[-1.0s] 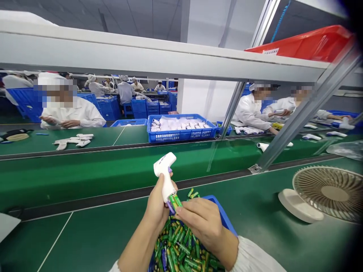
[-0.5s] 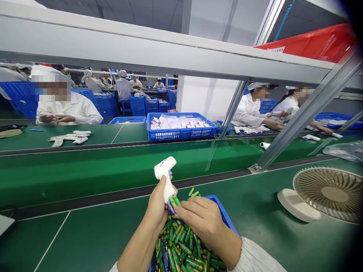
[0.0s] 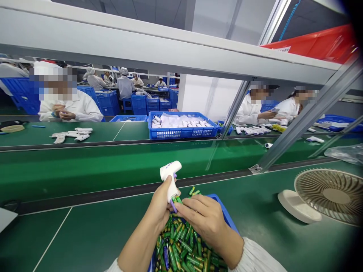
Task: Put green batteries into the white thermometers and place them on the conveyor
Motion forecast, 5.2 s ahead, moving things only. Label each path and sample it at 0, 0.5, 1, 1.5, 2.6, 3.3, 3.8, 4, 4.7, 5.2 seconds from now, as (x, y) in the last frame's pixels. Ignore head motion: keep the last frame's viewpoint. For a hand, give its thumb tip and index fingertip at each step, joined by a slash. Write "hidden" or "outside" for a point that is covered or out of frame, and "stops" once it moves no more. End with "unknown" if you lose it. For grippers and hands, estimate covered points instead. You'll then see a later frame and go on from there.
white thermometer: (171, 179) (176, 185) (178, 184) (179, 184) (165, 159) (182, 156) (206, 152) stops
pair of green batteries: hidden hidden hidden hidden hidden (180, 235) (183, 203) (210, 175) (209, 174) (196, 181)
left hand: (171, 175)/(177, 180) (173, 178)/(181, 183) (175, 178)/(184, 184) (178, 179)/(186, 187) (190, 151)/(191, 151) (181, 156)/(180, 157) (182, 155)/(182, 157) (203, 159)/(201, 163) (207, 165)/(202, 160) (151, 153)/(150, 154)
right hand: (182, 210)/(177, 207) (189, 211)/(178, 206) (186, 220)/(182, 192) (182, 207)/(181, 195) (177, 212)/(177, 221) (186, 236)/(185, 235) (186, 206)/(184, 208) (209, 176)/(203, 180) (210, 175)/(204, 176) (198, 185)/(195, 183)

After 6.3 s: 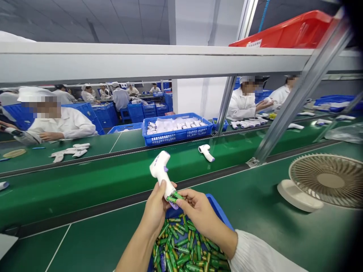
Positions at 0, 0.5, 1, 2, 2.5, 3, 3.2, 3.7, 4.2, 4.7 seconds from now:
white thermometer: (162, 173) (160, 175) (169, 184) (164, 186) (161, 177) (150, 166) (157, 163) stops
white thermometer: hidden hidden hidden (36, 193) (36, 193) (36, 193) (36, 193) (36, 193) (114, 189) (161, 186)
pair of green batteries: (175, 197) (179, 194) (181, 192) hidden hidden hidden hidden hidden hidden hidden
left hand: (166, 179)/(173, 184) (169, 181)/(170, 182) (171, 185)/(177, 188) (175, 187)/(179, 197) (173, 182)/(171, 185) (154, 169)/(155, 167) (135, 177)/(136, 175) unknown
right hand: (176, 198)/(172, 199) (180, 194)/(178, 193) (188, 193)/(184, 192) (179, 201)/(174, 197) (179, 201)/(174, 193) (172, 228)/(169, 231) (172, 240)/(164, 237) (176, 232)/(170, 236) (177, 222)/(158, 220) (186, 204)/(174, 198)

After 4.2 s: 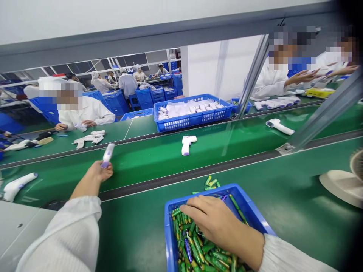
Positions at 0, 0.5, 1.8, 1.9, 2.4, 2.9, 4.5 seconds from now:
white thermometer: (126, 189) (198, 186) (184, 181) (184, 180) (196, 179) (203, 183) (214, 143)
right hand: (201, 213)/(181, 210) (215, 198)/(201, 191) (198, 204)/(191, 198) (202, 202)/(196, 195) (199, 204)/(204, 206) (201, 204)/(200, 203) (185, 228)/(184, 224)

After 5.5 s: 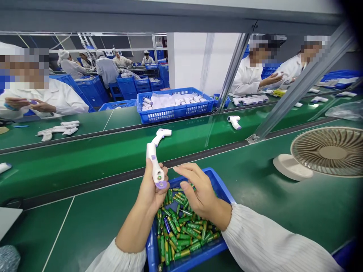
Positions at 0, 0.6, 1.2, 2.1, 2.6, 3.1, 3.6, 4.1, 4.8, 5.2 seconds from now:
white thermometer: (155, 164) (150, 164) (167, 161) (165, 162) (167, 133) stops
white thermometer: (5, 168) (5, 168) (5, 168) (5, 168) (5, 168) (83, 148) (165, 156) (164, 159) (156, 161) (159, 161)
green battery: hidden (179, 177) (176, 188) hidden hidden hidden hidden hidden hidden hidden
pair of green batteries: hidden hidden hidden hidden hidden (166, 185) (175, 178) (170, 180) (174, 184) (180, 176)
left hand: (150, 157)/(162, 166) (153, 157)/(161, 167) (166, 162)/(171, 173) (165, 158)/(170, 168) (105, 149)/(104, 151) (80, 153)/(83, 152) (166, 157)/(171, 166) (165, 159)/(170, 166) (160, 158)/(168, 165) (159, 161)/(172, 166)
right hand: (179, 185)/(171, 177) (175, 183)/(173, 181) (170, 197)/(173, 189) (175, 184)/(169, 177) (174, 217)/(180, 214) (170, 190)/(160, 178) (181, 184)/(178, 179) (175, 189)/(171, 190) (184, 186)/(176, 184) (180, 182)/(171, 170)

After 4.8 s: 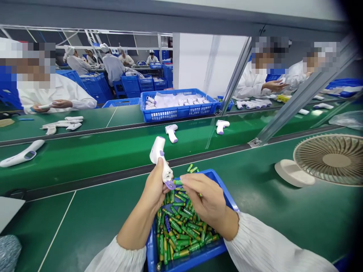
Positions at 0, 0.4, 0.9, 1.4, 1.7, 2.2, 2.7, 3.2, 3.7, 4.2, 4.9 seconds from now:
white thermometer: (161, 159) (164, 159) (158, 159) (159, 162) (155, 160) (141, 160) (145, 156) (140, 155) (154, 154) (161, 163) (150, 151)
pair of green batteries: (178, 182) (182, 176) (173, 177) (170, 177) (166, 174) (159, 171) (164, 176) (177, 169) (175, 176) (171, 177) (173, 180)
left hand: (163, 156)/(171, 164) (163, 159)/(175, 165) (161, 158)/(171, 166) (164, 159)/(173, 168) (157, 156)/(168, 165) (148, 155)/(159, 161) (154, 157)/(163, 160) (151, 158)/(160, 159) (164, 161)/(168, 160) (162, 157)/(173, 168) (164, 160)/(161, 163)
right hand: (186, 185)/(179, 182) (182, 181)/(174, 169) (181, 183)/(174, 179) (182, 184)/(169, 182) (181, 179)/(169, 170) (170, 185)/(163, 183) (165, 177)/(164, 170) (179, 171)/(176, 163) (167, 182)/(172, 171) (166, 198)/(169, 174) (176, 165)/(164, 174)

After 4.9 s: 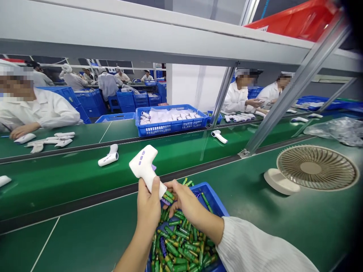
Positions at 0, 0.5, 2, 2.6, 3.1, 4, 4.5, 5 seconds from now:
white thermometer: (147, 169) (140, 171) (153, 174) (153, 176) (155, 176) (148, 154) (150, 151) (150, 151)
white thermometer: (109, 156) (109, 156) (109, 156) (109, 156) (109, 156) (109, 156) (180, 136) (185, 137)
pair of green batteries: (168, 196) hidden (162, 196) (156, 189) (154, 191) hidden hidden hidden
left hand: (159, 176)/(157, 179) (146, 173)/(151, 174) (154, 174)/(161, 184) (149, 174)/(157, 180) (153, 173)/(161, 182) (151, 156)/(149, 165) (180, 149)/(177, 142) (171, 152)/(177, 146)
right hand: (171, 181)/(159, 191) (174, 185)/(167, 181) (166, 200)/(165, 202) (172, 221)/(170, 224) (164, 194)/(154, 195) (181, 182)/(175, 186) unknown

